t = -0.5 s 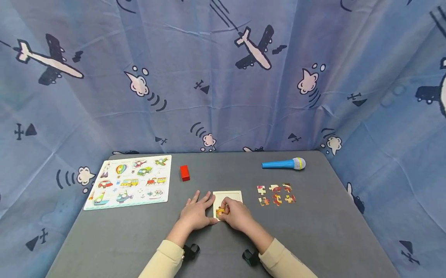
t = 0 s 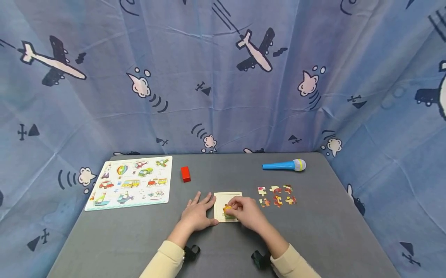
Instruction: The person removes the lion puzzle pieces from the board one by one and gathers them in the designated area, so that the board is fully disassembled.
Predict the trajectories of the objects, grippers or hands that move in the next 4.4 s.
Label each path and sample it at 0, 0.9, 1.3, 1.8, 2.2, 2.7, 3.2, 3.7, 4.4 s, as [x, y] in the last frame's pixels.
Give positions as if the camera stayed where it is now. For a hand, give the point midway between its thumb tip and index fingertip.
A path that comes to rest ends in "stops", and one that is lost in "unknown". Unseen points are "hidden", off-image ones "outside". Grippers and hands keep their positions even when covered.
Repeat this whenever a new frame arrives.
orange and yellow jigsaw piece: [227, 208] [267, 215] stops
green and orange jigsaw piece: [228, 215] [228, 215] [228, 215] [228, 215] [228, 215] [228, 213] [229, 213] [248, 208] [282, 213]
right hand: [234, 209] [275, 213] [275, 210] [255, 205] [240, 209] [233, 213] [235, 213] [256, 205] [290, 209]

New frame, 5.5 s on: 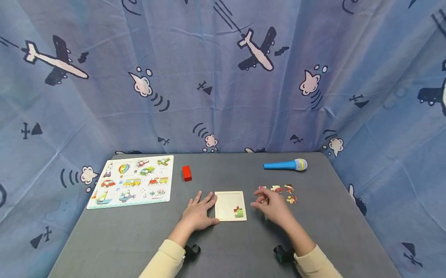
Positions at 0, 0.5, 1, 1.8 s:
green and red jigsaw piece: [238, 212] [239, 210] [240, 210] [275, 201]
right hand: [260, 199] [245, 210] [245, 211] [283, 197]

